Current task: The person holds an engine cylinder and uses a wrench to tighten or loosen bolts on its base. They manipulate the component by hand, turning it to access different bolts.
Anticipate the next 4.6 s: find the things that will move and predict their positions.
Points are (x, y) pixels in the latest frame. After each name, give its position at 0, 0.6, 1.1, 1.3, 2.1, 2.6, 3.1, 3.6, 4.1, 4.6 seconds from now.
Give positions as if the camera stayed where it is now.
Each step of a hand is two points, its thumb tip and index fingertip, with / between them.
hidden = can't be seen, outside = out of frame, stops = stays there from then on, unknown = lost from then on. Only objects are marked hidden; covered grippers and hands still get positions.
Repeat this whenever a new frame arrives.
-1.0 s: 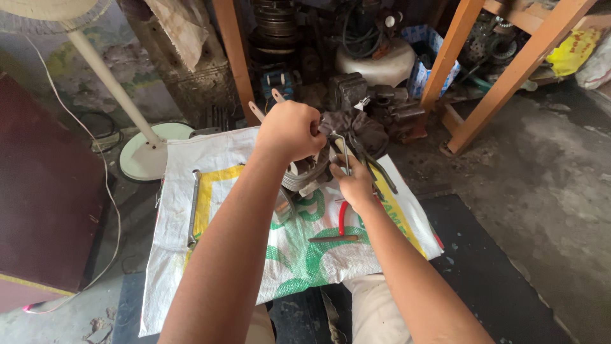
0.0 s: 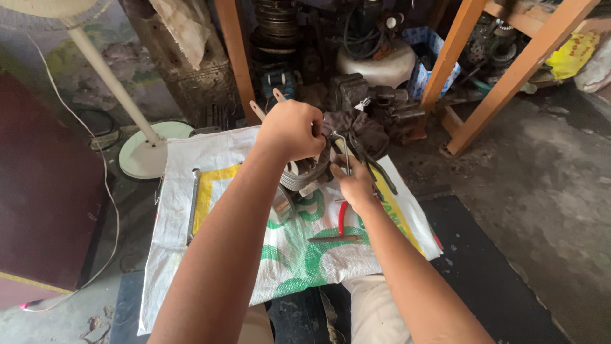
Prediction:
L-shaped silver socket wrench: (345, 156) (346, 156) (346, 157) (347, 156) (354, 155) (352, 189) stops
small dark bolt: hidden hidden hidden (325, 126) (328, 122) (331, 123) (333, 125) (381, 186) (387, 188) (386, 189)
left hand: (317, 139)/(312, 136) (319, 138)/(310, 137) (318, 142)/(312, 138) (325, 131)/(312, 130) (328, 116)/(321, 118) (327, 117)/(322, 119) (332, 125)/(324, 125) (301, 122)/(281, 82) (298, 163)/(256, 116) (301, 202)/(272, 156)
right hand: (332, 166)/(336, 159) (331, 166)/(335, 159) (332, 165)/(335, 160) (331, 166)/(336, 159) (345, 163)/(349, 150) (338, 138)/(344, 115) (331, 133)/(334, 122) (380, 188)/(381, 182) stops

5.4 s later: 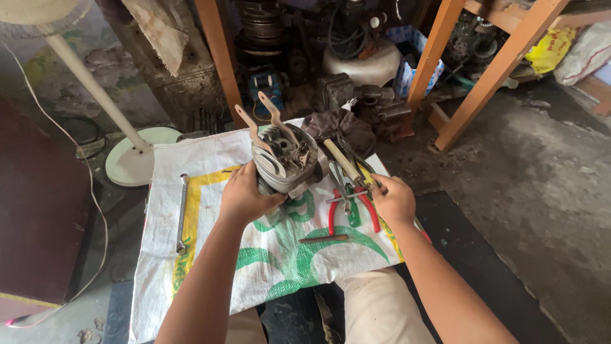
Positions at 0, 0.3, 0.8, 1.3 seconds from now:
thin rusty metal file: (324, 238) (324, 238) (316, 244) (319, 196)
right hand: (372, 186)/(373, 173) (377, 183)/(377, 179) (310, 247)/(313, 242) (321, 199)/(321, 197)

